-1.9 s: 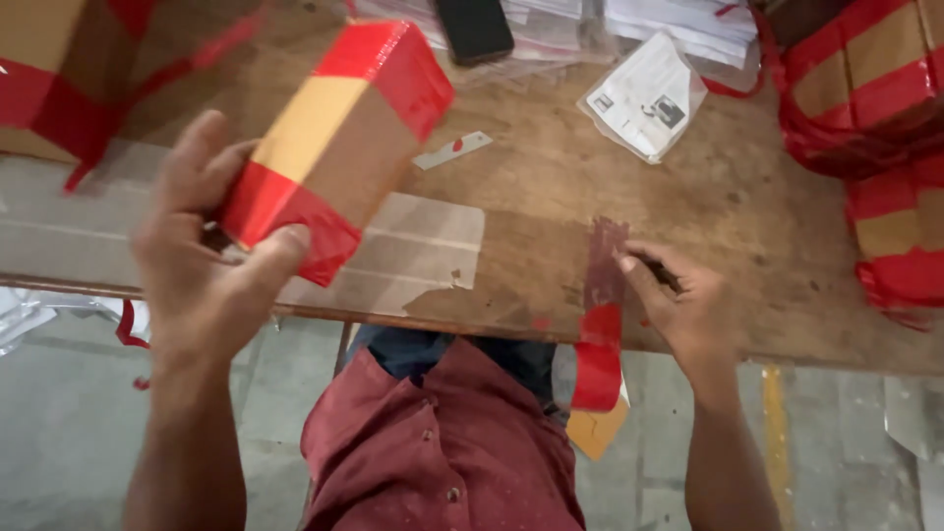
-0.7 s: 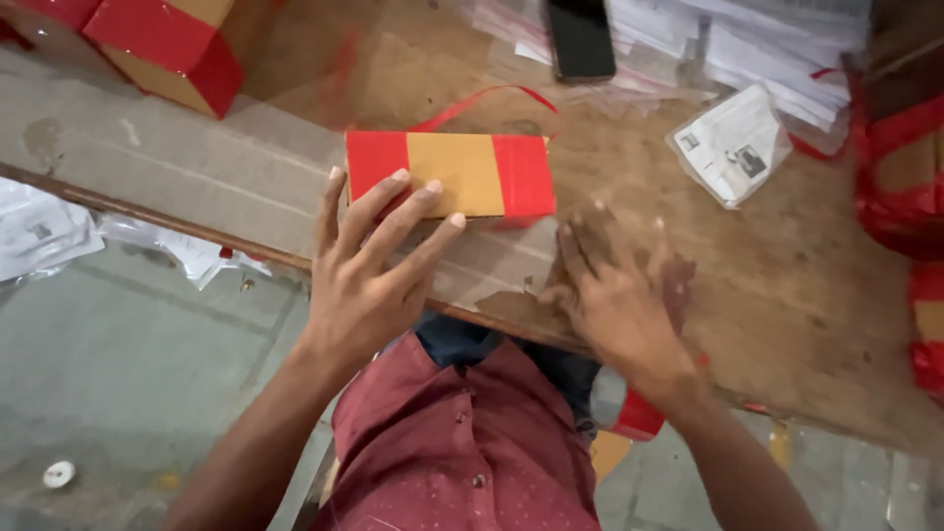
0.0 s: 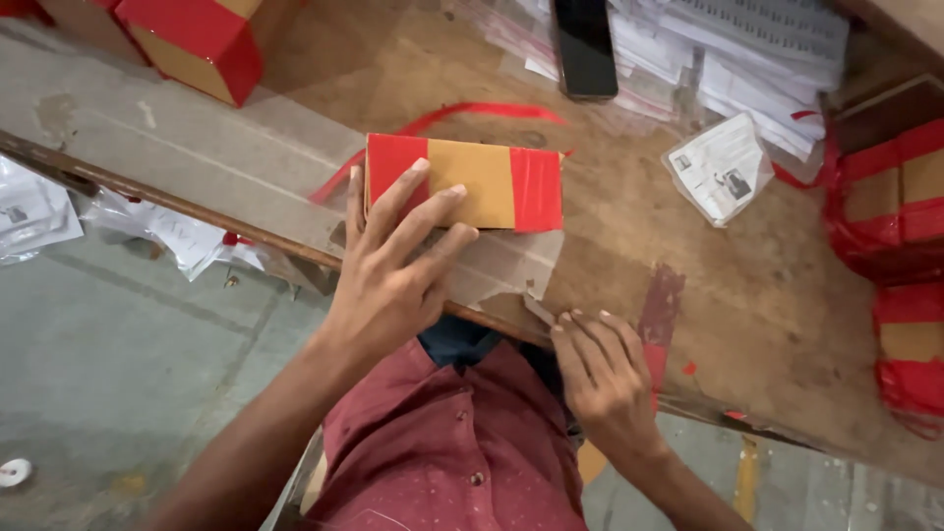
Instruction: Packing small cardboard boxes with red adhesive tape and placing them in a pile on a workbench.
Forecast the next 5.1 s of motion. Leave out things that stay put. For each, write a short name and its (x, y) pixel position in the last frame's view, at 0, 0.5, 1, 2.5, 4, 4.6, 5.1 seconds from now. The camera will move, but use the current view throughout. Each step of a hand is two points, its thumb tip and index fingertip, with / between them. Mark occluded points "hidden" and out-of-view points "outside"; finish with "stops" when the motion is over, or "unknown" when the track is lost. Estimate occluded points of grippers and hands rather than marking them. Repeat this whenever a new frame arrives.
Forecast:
small cardboard box with red tape and ribbon: (465, 184) (467, 195) (466, 196) (483, 196) (515, 192) (516, 190) (526, 191)
metal cutter blade: (541, 311) (588, 287) (541, 235) (671, 229) (598, 193) (630, 223) (655, 247)
left hand: (442, 264)/(469, 233) (438, 260)/(462, 238) (440, 265)/(464, 238) (443, 258)/(437, 151) (524, 296)/(529, 240) (524, 297)/(531, 238) (533, 297)/(532, 236)
right hand: (572, 349)/(566, 322) (646, 299)/(627, 264) (589, 232)/(573, 218) (709, 244)/(699, 214) (621, 201)/(616, 181) (587, 206)/(582, 191) (609, 267)/(597, 263)

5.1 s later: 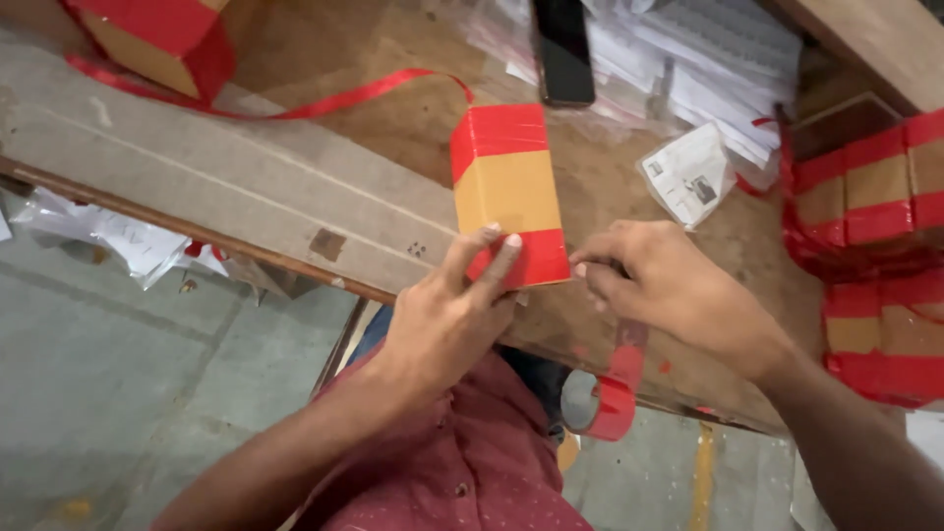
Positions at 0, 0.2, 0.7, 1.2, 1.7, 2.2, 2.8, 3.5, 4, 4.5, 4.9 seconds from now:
small cardboard box with red tape and ribbon: (509, 196) (517, 201) (527, 178) (530, 166) (523, 175) (487, 168) (479, 170) (488, 190) (497, 203) (495, 214) (473, 203)
metal cutter blade: (636, 255) (645, 265) (627, 279) stops
roll of red adhesive tape: (597, 406) (597, 406) (597, 406) (597, 406) (597, 406) (597, 406) (597, 406) (611, 414) (622, 444) (573, 344) (520, 316)
left hand: (516, 302)/(516, 242) (528, 302)/(517, 245) (519, 278)/(498, 228) (460, 245)/(486, 202) (442, 245)/(475, 223) (472, 247)/(482, 205) (486, 276)/(480, 212) (466, 264)/(477, 233) (476, 275)/(492, 241) (479, 292)/(482, 249) (455, 304)/(483, 261)
right hand: (592, 273)/(580, 269) (655, 281)/(641, 269) (651, 279)/(645, 270) (647, 278)/(652, 268) (585, 148)/(589, 75) (569, 157)/(522, 115) (522, 196)/(517, 126) (624, 409)/(651, 404) (640, 404)/(632, 405) (613, 327)/(600, 315) (553, 294)/(533, 286)

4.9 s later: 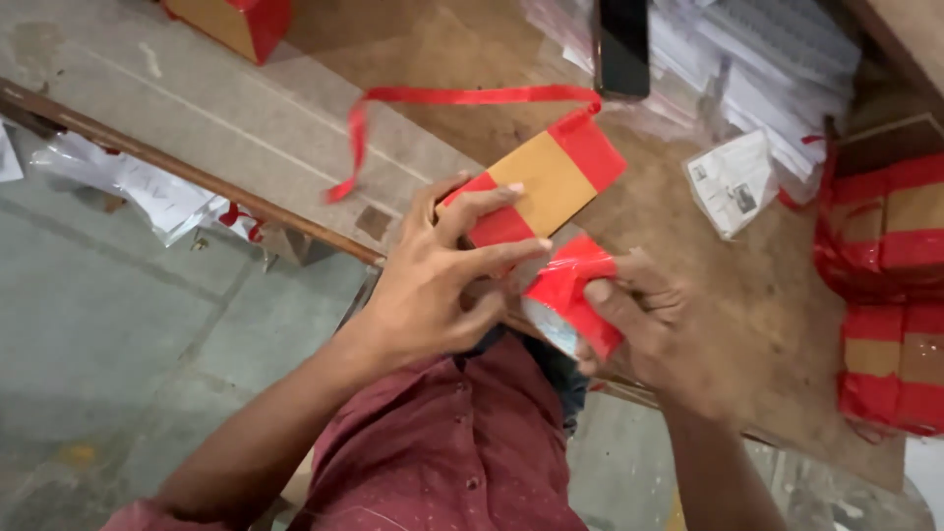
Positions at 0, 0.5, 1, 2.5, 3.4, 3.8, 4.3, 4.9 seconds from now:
small cardboard box with red tape and ribbon: (538, 184) (544, 189) (545, 190) (563, 194) (544, 202) (531, 201) (501, 201) (528, 167)
roll of red adhesive tape: (571, 307) (547, 326) (546, 324) (570, 331) (531, 288) (514, 319) (493, 299) (493, 257)
left hand: (504, 286)/(542, 246) (518, 283)/(520, 275) (512, 277)/(505, 278) (524, 243)/(501, 238) (484, 282)/(532, 250) (473, 307)/(528, 264) (437, 271)/(461, 219) (491, 275)/(439, 126)
right hand: (602, 287)/(580, 277) (566, 321)/(548, 310) (553, 312)/(539, 305) (551, 266)/(530, 283) (517, 309)/(561, 260) (496, 354)/(534, 287) (494, 274)/(470, 214) (508, 235)/(494, 171)

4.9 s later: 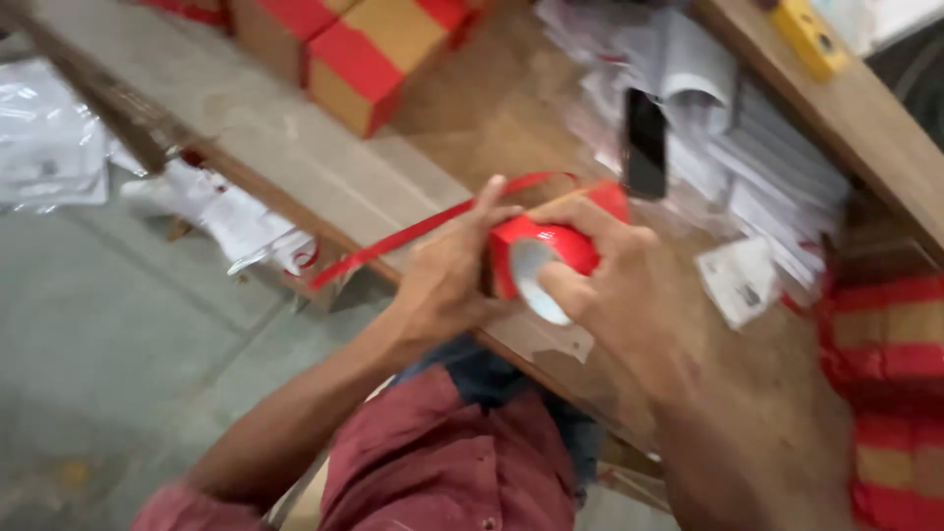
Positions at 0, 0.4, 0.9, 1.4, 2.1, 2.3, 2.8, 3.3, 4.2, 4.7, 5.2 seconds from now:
small cardboard box with red tape and ribbon: (568, 218) (560, 213) (556, 226) (572, 236) (569, 235) (577, 236) (559, 241) (559, 248) (558, 251) (558, 255) (562, 237)
metal cutter blade: (676, 345) (676, 345) (676, 345) (672, 361) (691, 438) (702, 330) (568, 145) hidden hidden hidden (612, 282)
roll of red adhesive tape: (550, 270) (570, 296) (551, 310) (556, 343) (562, 344) (568, 348) (568, 357) (553, 356) (549, 365) stops
left hand: (527, 306)/(505, 180) (531, 291)/(523, 182) (514, 292)/(562, 263) (524, 310)/(564, 292) (522, 306)/(555, 299) (518, 308)/(560, 302) (512, 328)/(560, 307) (496, 337)/(538, 313) (498, 336)/(538, 326) (498, 342)/(533, 329) (497, 345)/(533, 335)
right hand: (553, 265)/(545, 215) (549, 287)/(593, 220) (525, 330)/(592, 252) (647, 414)/(685, 371) (674, 419)/(677, 410) (672, 307)/(675, 300) (557, 156)/(567, 159) (618, 270)/(619, 259) (574, 319)/(576, 299) (573, 316)/(568, 300) (618, 317)/(620, 297)

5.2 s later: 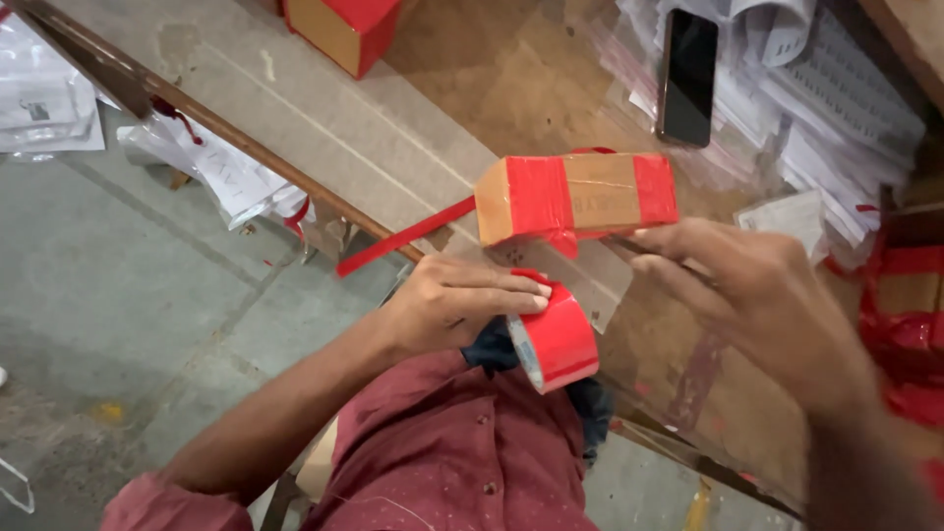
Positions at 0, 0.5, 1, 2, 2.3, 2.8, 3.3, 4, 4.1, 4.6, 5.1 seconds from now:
small cardboard box with red tape and ribbon: (578, 196) (578, 196) (589, 185) (592, 170) (626, 172) (605, 180) (596, 176) (580, 177) (579, 162) (568, 171) (591, 142)
metal cutter blade: (637, 248) (595, 272) (621, 282) stops
roll of red adhesive tape: (552, 338) (568, 351) (567, 356) (606, 366) (671, 304) (675, 271) (663, 267) (704, 168) (699, 150) (646, 232) (650, 227)
left hand: (501, 310)/(541, 304) (519, 318)/(555, 319) (512, 333)/(552, 328) (558, 378)/(606, 355) (637, 281)/(661, 270) (689, 187)/(709, 175) (643, 184)/(674, 159) (641, 199)/(655, 147) (624, 208)/(629, 126) (602, 196)/(610, 132) (606, 187)/(688, 178)
right hand: (640, 285)/(644, 262) (623, 282)/(635, 260) (557, 226)/(558, 169) (607, 281)/(689, 185) (605, 362)/(717, 302) (654, 267)/(696, 260) (647, 266)/(680, 258) (710, 126)/(751, 102) (705, 99)/(750, 75) (649, 203)/(692, 171) (617, 306)/(685, 232)

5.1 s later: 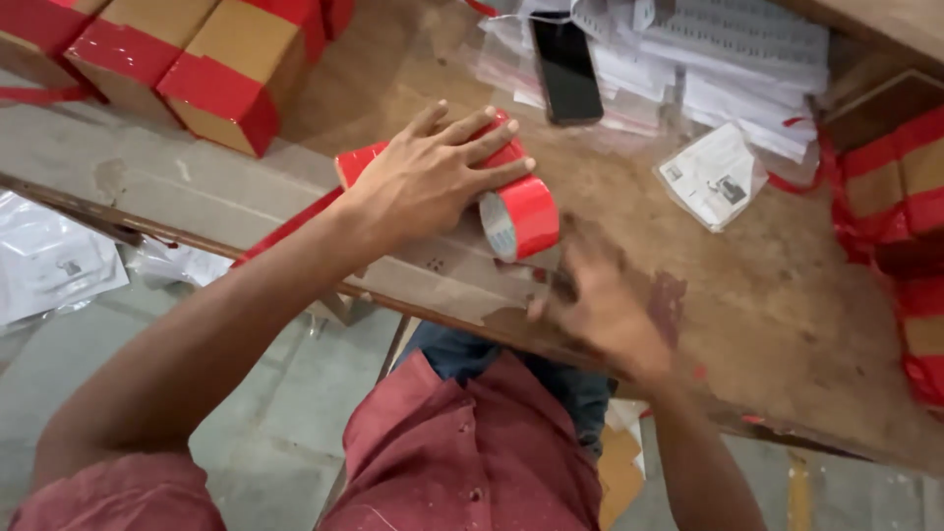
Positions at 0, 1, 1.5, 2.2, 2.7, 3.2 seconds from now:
metal cutter blade: (534, 274) (531, 166) (506, 174) (503, 180) (525, 182) (557, 220)
roll of red adhesive tape: (518, 220) (519, 227) (515, 237) (509, 250) (505, 257) (477, 303)
left hand: (467, 198)/(530, 166) (543, 249)/(441, 167) (535, 239)/(465, 208) (507, 205)/(494, 198) (488, 202)/(498, 208) (461, 257)/(469, 264)
right hand: (527, 299)/(561, 212) (557, 170)/(542, 158) (547, 175)/(541, 160) (543, 196)/(542, 170) (567, 188)/(564, 174) (574, 223)/(579, 185)

